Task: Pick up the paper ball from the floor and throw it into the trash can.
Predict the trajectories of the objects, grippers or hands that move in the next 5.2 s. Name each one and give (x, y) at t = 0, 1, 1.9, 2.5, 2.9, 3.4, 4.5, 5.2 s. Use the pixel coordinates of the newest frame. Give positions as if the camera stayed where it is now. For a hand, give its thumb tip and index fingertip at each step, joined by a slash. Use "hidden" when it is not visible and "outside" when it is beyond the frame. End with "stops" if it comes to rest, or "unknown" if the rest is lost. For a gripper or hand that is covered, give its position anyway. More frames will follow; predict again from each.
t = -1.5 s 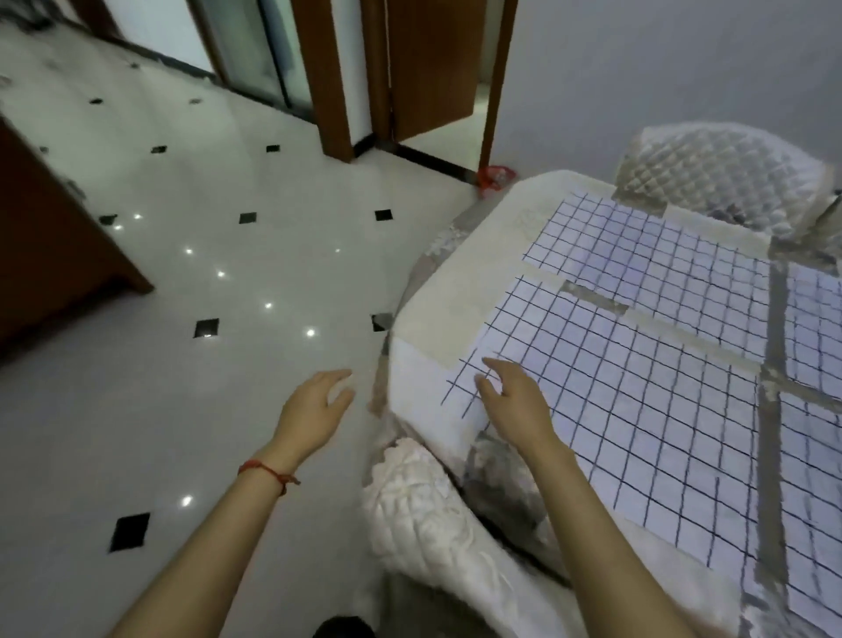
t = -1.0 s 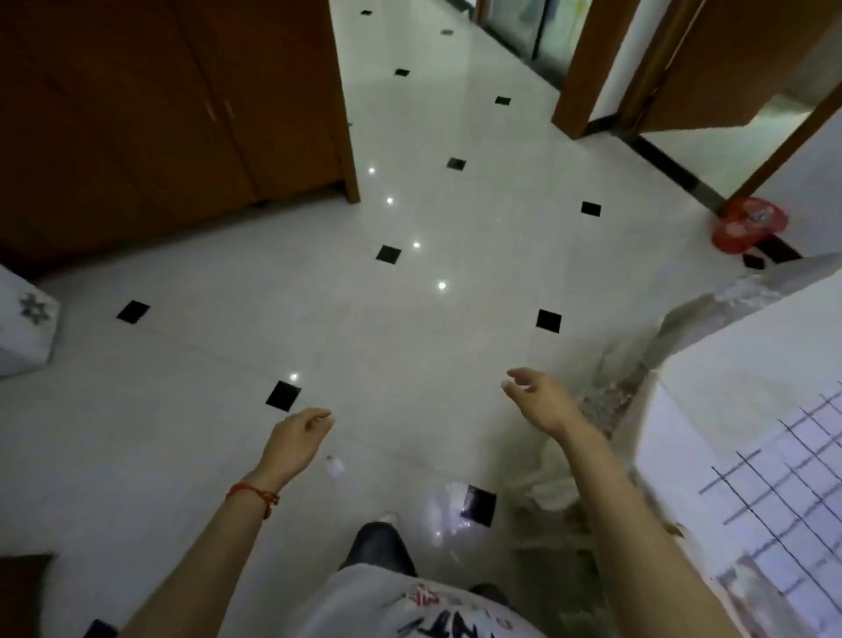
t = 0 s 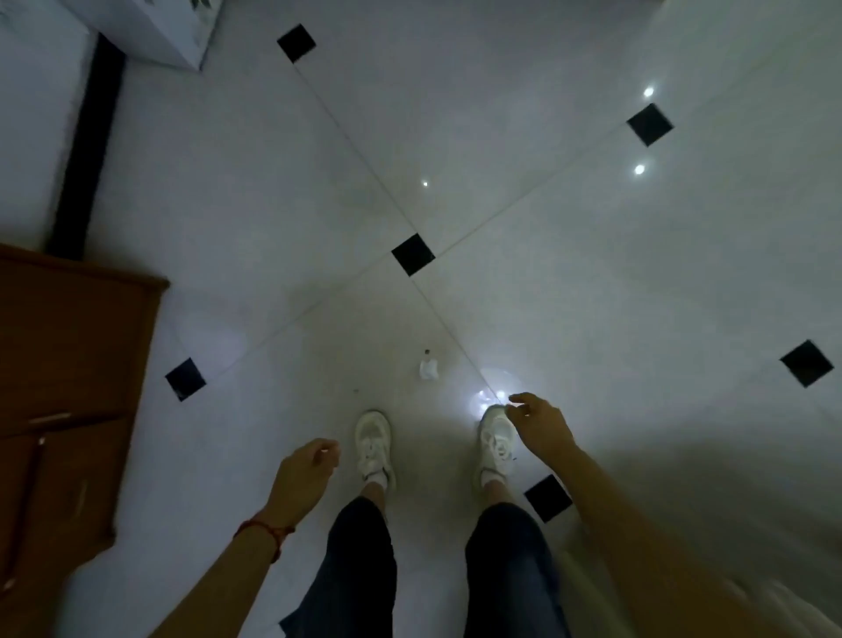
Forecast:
crumpled white paper ball: (429, 368) (429, 368) (604, 415) outside outside outside outside outside
left hand: (335, 450)/(342, 453) (326, 416)/(331, 415) (375, 348)/(382, 344) (708, 232)/(704, 250) outside outside outside outside
right hand: (507, 408)/(508, 402) (427, 366)/(432, 363) (615, 403)/(605, 413) outside outside outside outside outside

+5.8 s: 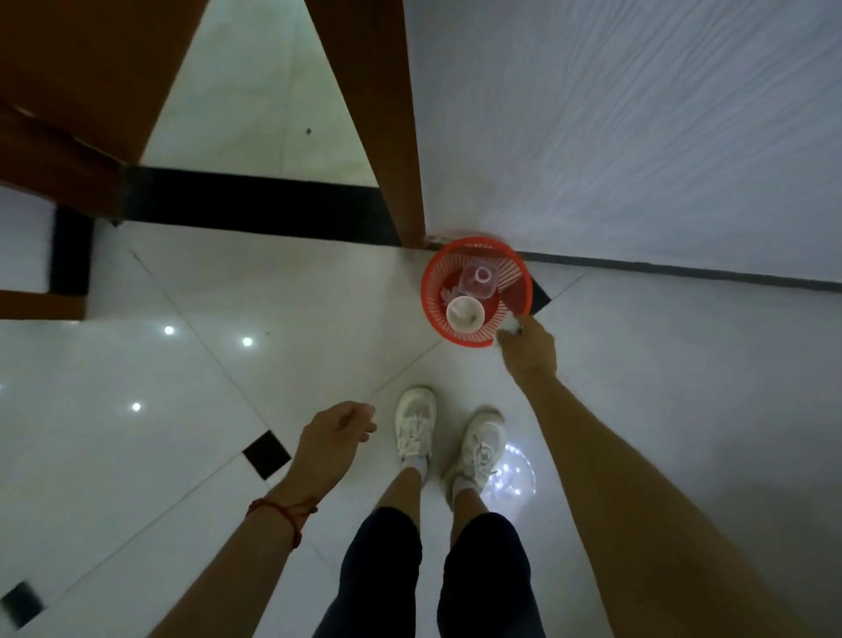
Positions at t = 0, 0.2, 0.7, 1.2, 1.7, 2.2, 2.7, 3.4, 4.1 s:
left hand: (367, 407)/(380, 413) (381, 412)/(393, 417) (412, 433)/(422, 439) (787, 527)/(762, 557) outside outside outside outside outside
right hand: (505, 329)/(506, 326) (488, 318)/(503, 302) (607, 449)/(619, 433) outside outside outside outside outside outside

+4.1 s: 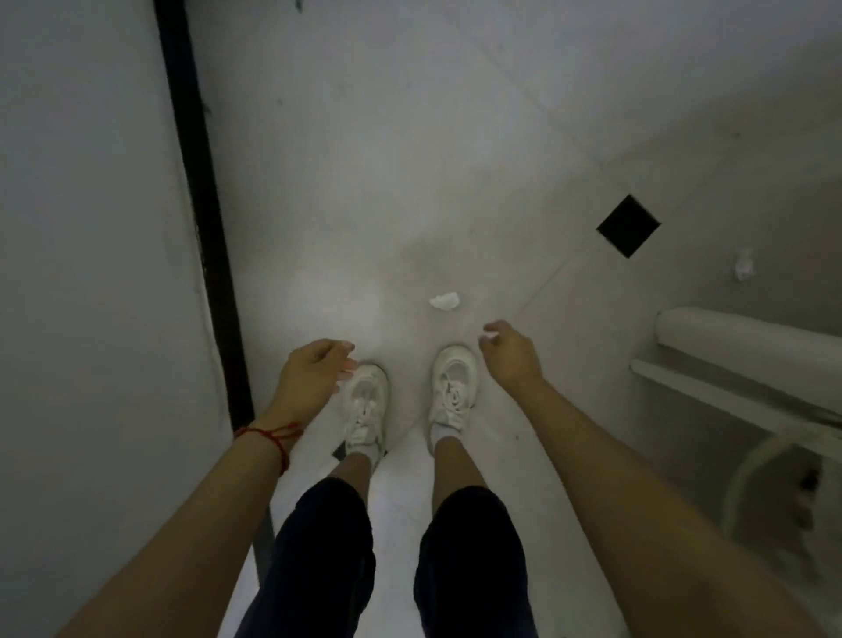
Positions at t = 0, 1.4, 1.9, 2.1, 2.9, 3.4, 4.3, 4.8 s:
white paper wad: (445, 301) (670, 252) outside outside outside outside (759, 240) (676, 268)
left hand: (347, 340)/(359, 347) (393, 258)/(415, 266) outside unknown
right hand: (482, 336)/(485, 329) (662, 243)/(662, 254) outside outside outside outside (767, 232)/(756, 230) (683, 266)/(679, 265)

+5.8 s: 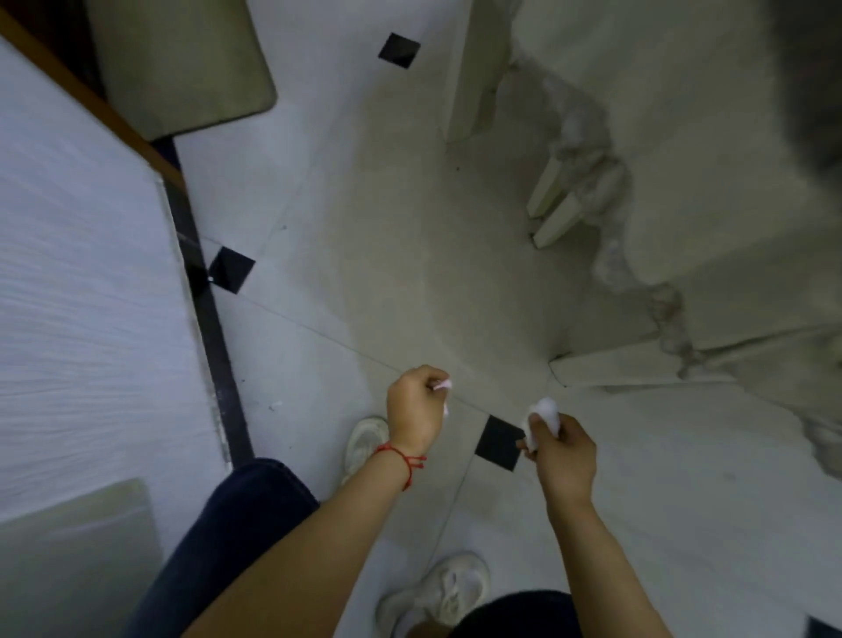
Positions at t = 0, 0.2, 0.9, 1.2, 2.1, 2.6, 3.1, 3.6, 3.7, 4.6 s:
white paper wad: (542, 420) (598, 487) outside hidden hidden outside hidden outside outside outside
small crumpled white paper scrap: (442, 391) (431, 440) outside outside outside outside outside outside outside outside
left hand: (439, 386)/(444, 383) (427, 432)/(432, 423) outside outside outside outside outside outside outside outside
right hand: (531, 414)/(528, 423) (589, 481)/(586, 484) outside unknown

